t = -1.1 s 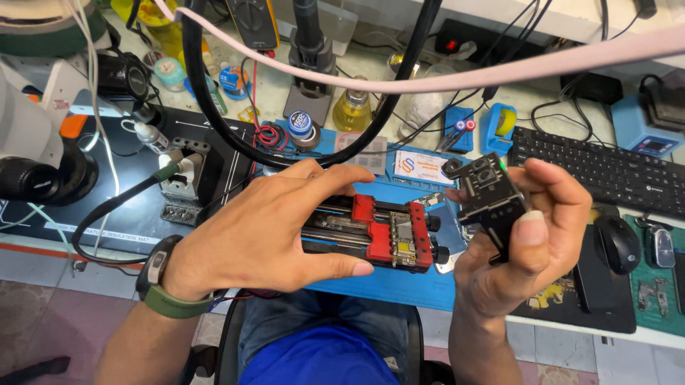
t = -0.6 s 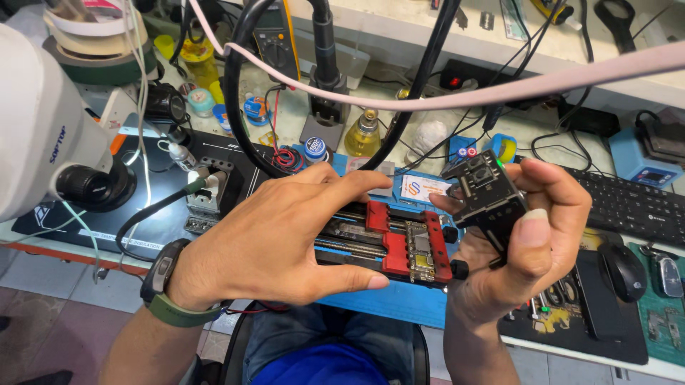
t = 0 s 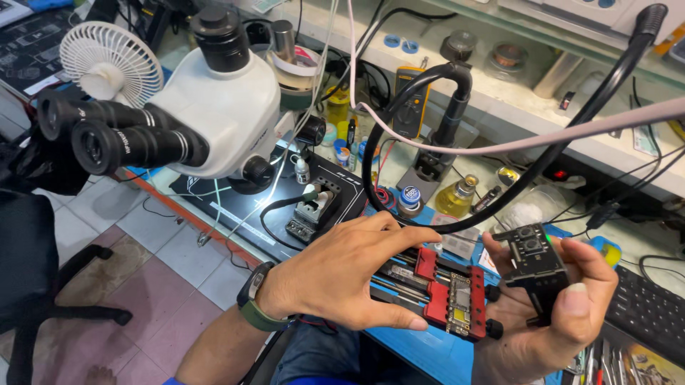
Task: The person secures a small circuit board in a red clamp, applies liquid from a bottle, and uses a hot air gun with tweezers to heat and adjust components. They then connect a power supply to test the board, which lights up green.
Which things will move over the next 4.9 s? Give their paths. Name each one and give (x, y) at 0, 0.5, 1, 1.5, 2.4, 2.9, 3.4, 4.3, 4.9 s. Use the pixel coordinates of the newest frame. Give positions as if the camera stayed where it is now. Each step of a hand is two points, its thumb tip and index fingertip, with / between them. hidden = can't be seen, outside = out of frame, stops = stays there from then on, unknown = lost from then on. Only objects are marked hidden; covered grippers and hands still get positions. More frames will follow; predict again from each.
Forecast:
red and black circuit board clamp: (420, 287) (425, 280) (457, 268) (461, 258) (449, 264) (443, 275) (429, 295) (424, 288) (424, 287)
small black box device with green light: (533, 269) (540, 253) (567, 301) (557, 303) (562, 263) (538, 316) (484, 317) (479, 321) (477, 329)
left hand: (415, 335)/(435, 234) (417, 325)/(440, 232) (446, 312)/(482, 232) (451, 304)/(489, 228) (435, 309)/(472, 229) (422, 310)/(450, 242) (418, 323)/(437, 269) (416, 318)/(423, 259) (414, 311)/(418, 258)
right hand: (575, 295)/(570, 251) (589, 287)/(570, 247) (579, 343)/(635, 292) (564, 339)/(612, 293) (566, 295)/(614, 247) (538, 348)/(594, 293) (485, 338)/(512, 291) (474, 342)/(497, 301) (475, 340)/(499, 317)

